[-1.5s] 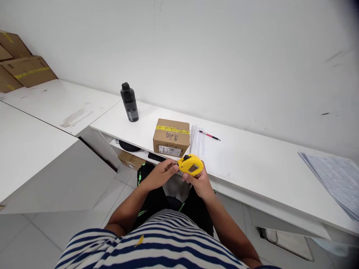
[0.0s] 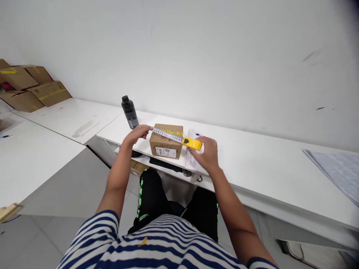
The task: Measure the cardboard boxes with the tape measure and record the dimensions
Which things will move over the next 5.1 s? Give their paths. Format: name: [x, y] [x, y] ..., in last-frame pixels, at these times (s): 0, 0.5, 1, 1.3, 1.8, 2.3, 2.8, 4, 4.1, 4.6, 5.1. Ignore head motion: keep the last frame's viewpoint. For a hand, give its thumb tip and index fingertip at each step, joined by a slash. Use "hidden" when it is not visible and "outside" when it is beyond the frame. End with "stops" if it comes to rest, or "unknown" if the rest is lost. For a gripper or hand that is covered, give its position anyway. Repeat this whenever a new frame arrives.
yellow tape measure: [192, 143] [162, 153] [162, 149] [174, 153] [188, 155] [181, 128] [160, 132] [193, 130] stops
left hand: [154, 127]/[151, 131] [175, 123]/[170, 124] [176, 123]/[168, 125] [167, 111]/[169, 123] [167, 119]/[161, 127] [152, 126]/[157, 130] [161, 142]/[153, 136] [159, 143]/[157, 134] stops
right hand: [186, 150]/[193, 142] [155, 151]/[156, 145] [157, 148]/[157, 142] [168, 154]/[177, 145] [191, 152]/[196, 150] [177, 128]/[184, 121] [156, 133]/[154, 127] [190, 134]/[190, 127] stops

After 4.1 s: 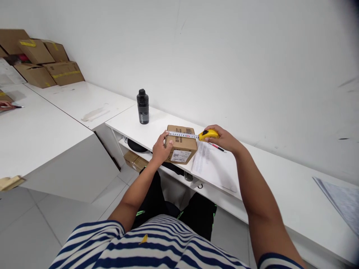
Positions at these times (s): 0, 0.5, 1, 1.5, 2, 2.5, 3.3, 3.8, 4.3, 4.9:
yellow tape measure: [209, 135] [206, 135] [206, 135] [210, 140] [201, 180] [202, 177] [199, 178] stops
red and black pen: [218, 148] [218, 148] [218, 148] [218, 148] [218, 148] [215, 144] [226, 159] stops
left hand: [170, 141]/[169, 132] [170, 141]/[168, 131] [170, 141]/[169, 131] [171, 137]/[163, 125] [204, 189]/[204, 178] [205, 184]/[205, 173] [203, 186]/[202, 173] stops
right hand: [204, 138]/[204, 131] [201, 139]/[202, 131] [202, 139]/[203, 131] [206, 143]/[209, 135] [213, 185]/[210, 174] [221, 145]/[220, 145] [211, 153]/[214, 162] [212, 155]/[213, 162] [212, 155]/[216, 163] [213, 155]/[216, 163]

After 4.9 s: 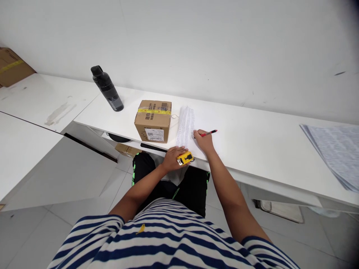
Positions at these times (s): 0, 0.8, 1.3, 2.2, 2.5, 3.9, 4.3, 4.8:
yellow tape measure: [185, 158] [186, 159] [177, 155] [179, 138] [195, 113] [149, 131] [158, 128] [164, 140]
red and black pen: [207, 134] [208, 135] [191, 139] [186, 148] stops
left hand: [189, 165]/[187, 154] [190, 165]/[188, 153] [183, 165]/[180, 149] [136, 125]/[133, 131] [134, 108]/[130, 117] [156, 99]/[152, 105] [144, 109]/[138, 112] [141, 137]/[133, 115]
right hand: [194, 132]/[199, 139] [196, 130]/[197, 137] [197, 138]/[195, 132] [178, 146]/[180, 129] [189, 117]/[197, 102] [136, 138]/[143, 123] [161, 137]/[156, 124] [165, 146]/[166, 137]

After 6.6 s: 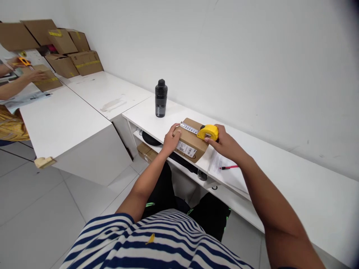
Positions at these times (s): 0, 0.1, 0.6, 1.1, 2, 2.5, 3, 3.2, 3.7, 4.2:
yellow tape measure: [209, 133] [217, 136] [230, 144] [229, 145] [223, 148] [218, 155] [224, 149] [222, 139] [195, 126] [199, 127]
right hand: [205, 138]/[209, 129] [213, 142]/[217, 133] [226, 149]/[232, 140] [224, 150]/[231, 140] [217, 153]/[226, 145] [212, 157]/[219, 155] [218, 154]/[226, 149] [217, 144]/[224, 134] [193, 131]/[199, 122] [197, 132]/[203, 121]

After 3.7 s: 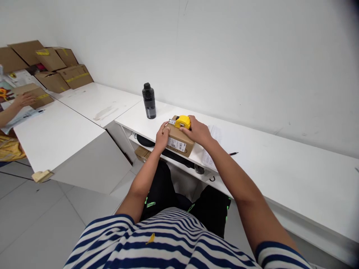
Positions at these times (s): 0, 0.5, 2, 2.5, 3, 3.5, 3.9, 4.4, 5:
small cardboard box with yellow tape and white label: [180, 139] [179, 139] [184, 132] stops
yellow tape measure: [182, 123] [186, 123] [210, 163] [211, 164] [211, 163] [211, 164] [211, 163] [211, 164] [205, 159]
red and black pen: [232, 154] [232, 154] [241, 150] [239, 149] [238, 150] [239, 151] [239, 151] [239, 150] [222, 147]
left hand: [168, 128]/[169, 122] [168, 127]/[165, 122] [213, 169]/[211, 159] [213, 170]/[211, 159] [213, 170]/[210, 158] [213, 170]/[211, 159] [212, 170]/[211, 158] [212, 171]/[210, 159] [205, 170]/[207, 154]
right hand: [180, 128]/[185, 119] [183, 128]/[189, 117] [224, 144]/[222, 152] [223, 146]/[222, 153] [223, 146]/[222, 153] [224, 146]/[224, 154] [225, 146]/[224, 153] [225, 147]/[224, 154] [217, 158]/[219, 144]

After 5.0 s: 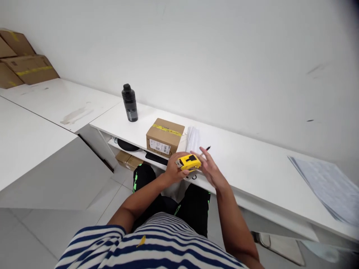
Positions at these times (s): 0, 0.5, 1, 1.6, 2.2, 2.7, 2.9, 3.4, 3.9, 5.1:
small cardboard box with yellow tape and white label: [165, 137] [165, 137] [165, 137] [165, 137] [165, 137] [165, 137] [165, 137] [165, 137] [165, 137] [168, 146]
yellow tape measure: [189, 162] [181, 158] [211, 142] [191, 141] [154, 151] [158, 146] [162, 140] [164, 140] [179, 139] [159, 126]
left hand: [190, 173]/[191, 157] [175, 152]/[165, 159] [149, 121]/[144, 127] [157, 120]/[151, 127] [178, 120]/[173, 123] [179, 122]/[171, 126] [180, 122]/[170, 127] [179, 121]/[170, 127] [179, 110]/[176, 119] unknown
right hand: [199, 160]/[200, 147] [179, 166]/[182, 153] unknown

